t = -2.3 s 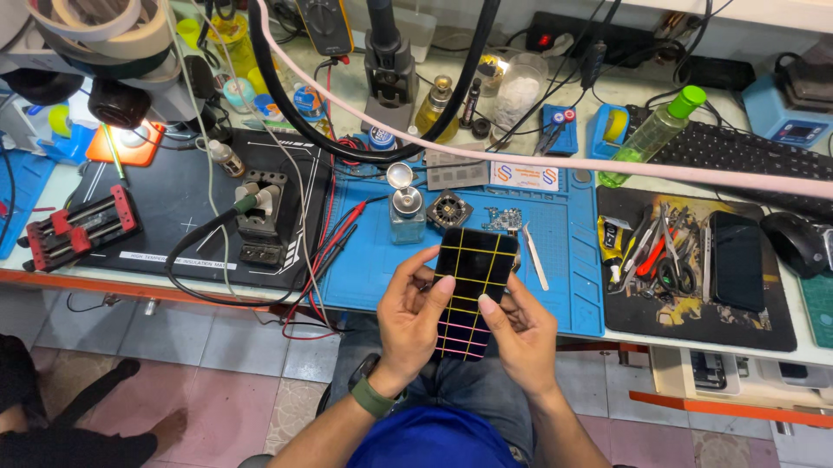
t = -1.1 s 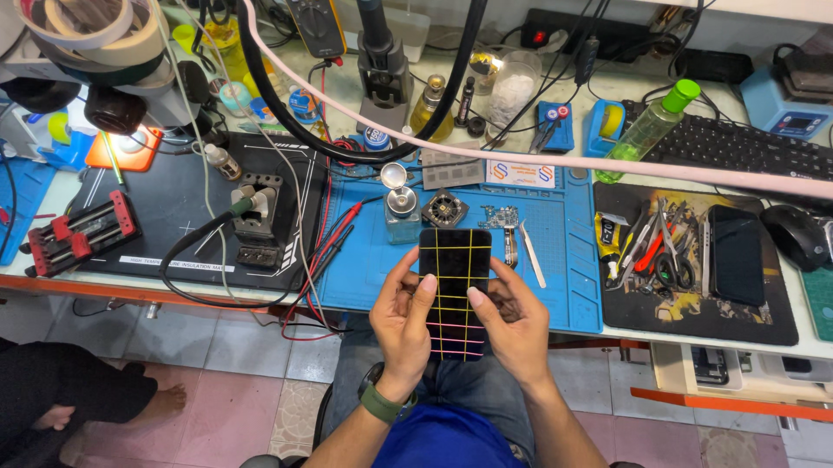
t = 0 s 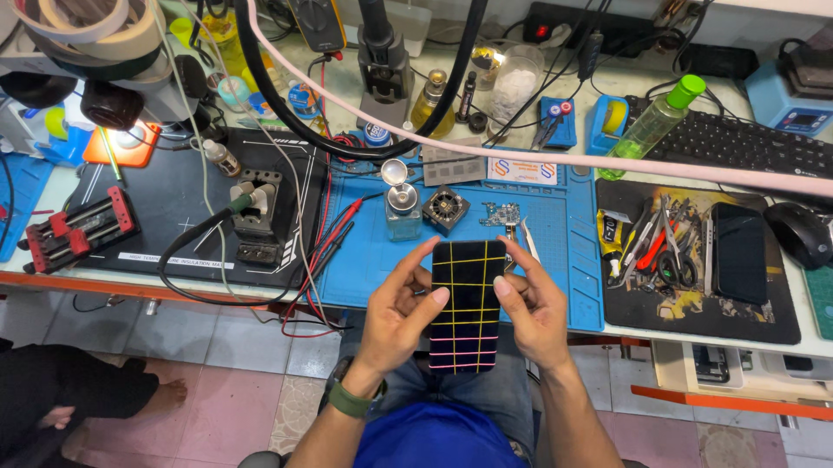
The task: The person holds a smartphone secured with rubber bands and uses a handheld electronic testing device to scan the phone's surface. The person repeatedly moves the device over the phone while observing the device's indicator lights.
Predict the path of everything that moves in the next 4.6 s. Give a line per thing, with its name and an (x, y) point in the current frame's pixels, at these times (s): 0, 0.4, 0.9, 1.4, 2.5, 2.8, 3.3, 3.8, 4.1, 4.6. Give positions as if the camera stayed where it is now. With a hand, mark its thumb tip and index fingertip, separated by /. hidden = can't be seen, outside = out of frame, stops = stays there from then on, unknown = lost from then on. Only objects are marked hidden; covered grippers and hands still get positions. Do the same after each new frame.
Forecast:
black smartphone wrapped in rubber bands: (466, 306) (450, 327) (459, 318) (461, 298) (465, 273) (463, 278) (463, 278) (460, 281) (462, 276) (464, 271)
left hand: (442, 297)/(430, 240) (428, 314)/(444, 261) (449, 302)/(452, 245) (439, 281)/(433, 256) (437, 289)/(424, 264) (431, 288)/(425, 259) (433, 293)/(419, 250) (434, 295)/(423, 251) (434, 293)/(416, 253) (432, 287)/(427, 249)
right hand: (498, 287)/(506, 241) (482, 311)/(481, 261) (492, 298)/(488, 250) (498, 279)/(493, 231) (498, 280)/(521, 206) (491, 299)/(511, 215) (491, 287)/(500, 210) (504, 262)/(495, 215) (500, 262)/(497, 212) (501, 261)/(505, 209)

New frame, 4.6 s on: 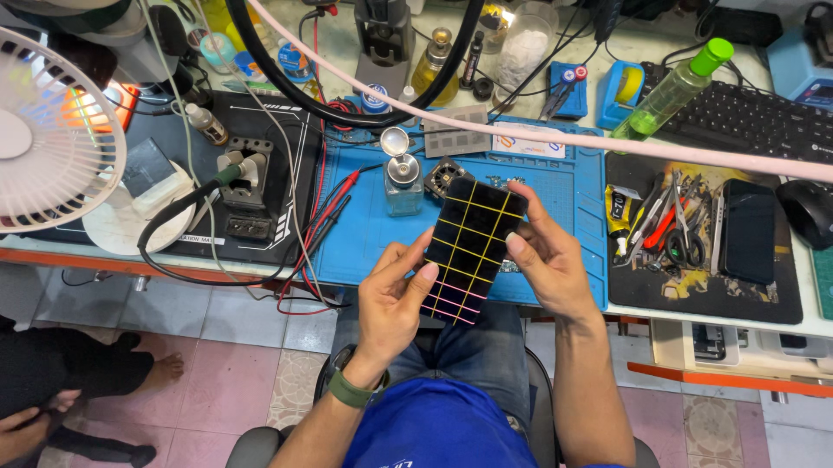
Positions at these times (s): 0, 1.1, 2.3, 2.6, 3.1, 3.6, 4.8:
black smartphone wrapped in rubber bands: (469, 251) (466, 254) (451, 250) (450, 260) (451, 269) (438, 238) (407, 254)
left hand: (436, 268)/(430, 228) (433, 268)/(430, 230) (416, 260)/(401, 219) (416, 254)/(407, 212) (424, 262)/(421, 209) (408, 200)/(447, 179) (336, 220)/(400, 188)
right hand: (508, 242)/(512, 186) (492, 257)/(507, 188) (474, 263)/(490, 180) (479, 270)/(485, 191) (484, 266)/(484, 204) (460, 284)/(530, 218) (424, 321)/(467, 239)

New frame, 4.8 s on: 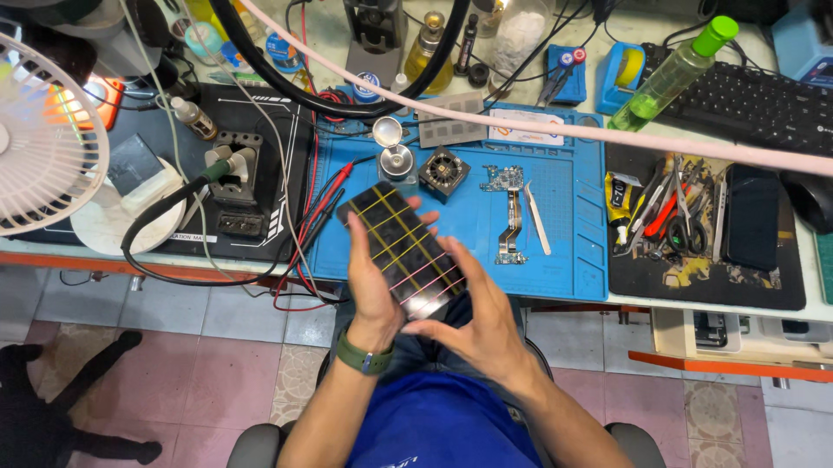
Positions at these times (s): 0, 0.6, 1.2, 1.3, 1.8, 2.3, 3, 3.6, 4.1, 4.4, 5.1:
black smartphone wrapped in rubber bands: (404, 250) (445, 247) (478, 238) (472, 245) (470, 260) (499, 238) (477, 241) (470, 260) (472, 264) (472, 269) (463, 259)
black square electronic device with fan and green indicator: (444, 173) (520, 192) (594, 210) (591, 216) (562, 191) (565, 154) (545, 155) (558, 170) (555, 198) (504, 170) (531, 163)
left hand: (330, 217)/(394, 182) (382, 185)/(471, 169) (440, 170)/(513, 165) (437, 183)/(506, 178) (433, 215)/(494, 212) (481, 182)/(540, 199) (434, 170)/(508, 176) (422, 192)/(506, 195) (427, 201)/(511, 205) (431, 207)/(505, 211) (411, 199)/(492, 199)
right hand: (422, 317)/(464, 232) (449, 184)/(445, 140) (634, 197)/(595, 174) (630, 204)/(597, 179) (572, 192)/(580, 156) (563, 160)/(585, 105) (554, 174)/(587, 112) (566, 179)/(596, 137) (551, 219)/(578, 153) (500, 206)/(514, 125) (547, 178)/(558, 112)

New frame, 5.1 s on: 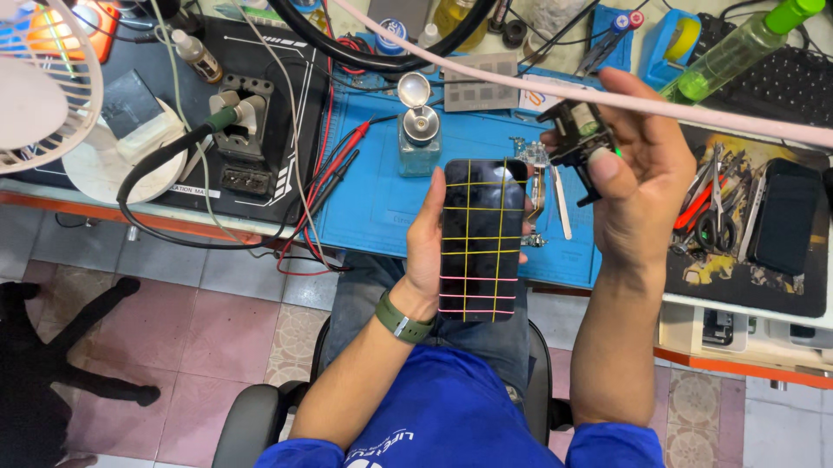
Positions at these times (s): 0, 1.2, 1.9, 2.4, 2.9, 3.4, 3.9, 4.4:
black smartphone wrapped in rubber bands: (482, 239) (466, 227) (444, 221) (436, 217) stops
black square electronic device with fan and green indicator: (582, 143) (704, 218) (583, 257) (541, 299) (525, 292) (496, 289) (503, 290) (516, 298)
left hand: (432, 170)/(519, 177) (406, 162)/(503, 158) (366, 180)/(452, 153) (357, 183)/(440, 150) (359, 189)/(437, 146) (364, 191)/(435, 147) (361, 190)/(437, 148) (359, 184)/(443, 144)
right hand: (592, 160)/(608, 85) (770, 258)/(684, 191) (596, 288)/(588, 217) (530, 339)/(567, 256) (499, 322)/(551, 251) (461, 318)/(519, 250) (471, 319)/(528, 252) (487, 325)/(541, 257)

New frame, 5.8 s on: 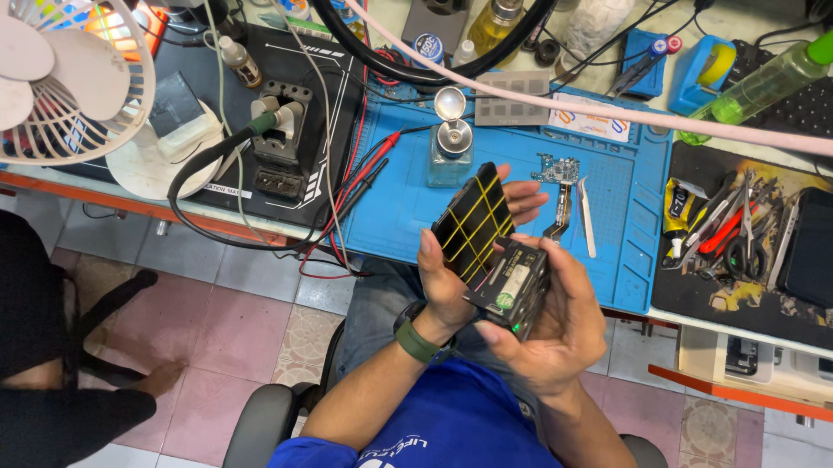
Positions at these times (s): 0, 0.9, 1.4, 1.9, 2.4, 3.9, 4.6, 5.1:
black smartphone wrapped in rubber bands: (474, 230) (500, 244) (486, 235) (483, 244) (503, 257) (511, 233) (566, 176) (539, 184)
black square electronic device with fan and green indicator: (513, 286) (537, 300) (527, 292) (543, 274) (562, 248) (541, 179) (634, 108) (601, 120)
left hand: (416, 232)/(504, 169) (458, 244)/(538, 199) (439, 229)/(515, 190) (462, 253)/(518, 194) (543, 302)/(536, 208) (543, 220)/(541, 139) (609, 130)/(613, 83) (577, 163)/(580, 127)
right hand: (480, 322)/(553, 239) (497, 326)/(586, 239) (499, 321)/(569, 224) (517, 310)/(586, 219) (549, 287)/(612, 205) outside/(413, 463) unknown

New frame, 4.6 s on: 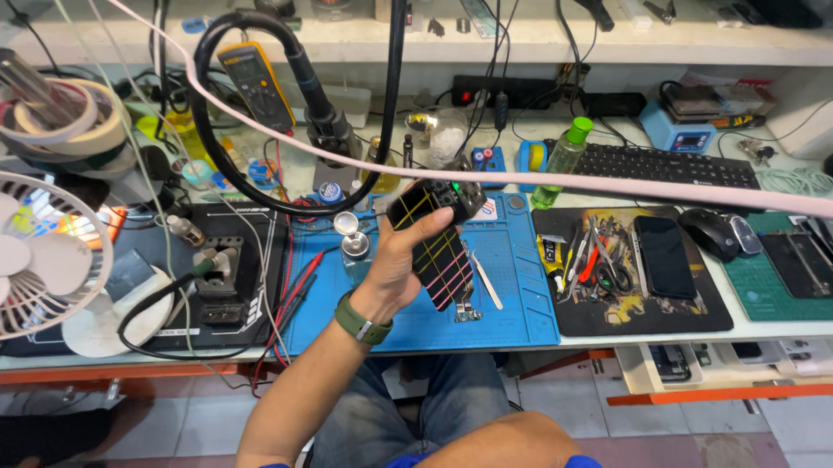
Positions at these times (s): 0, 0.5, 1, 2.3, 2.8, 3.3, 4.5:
black smartphone wrapped in rubber bands: (433, 248) (419, 259) (415, 324) (391, 348) (407, 383) (412, 396) (410, 387)
black square electronic device with fan and green indicator: (457, 195) (444, 207) (434, 282) (416, 255) (467, 289) (473, 309) (420, 312)
left hand: (443, 212)/(442, 184) (437, 238)/(436, 215) (433, 296)/(422, 252) (316, 306)/(414, 282) (413, 351)/(436, 324) (413, 352)/(443, 329) (408, 336)/(424, 320)

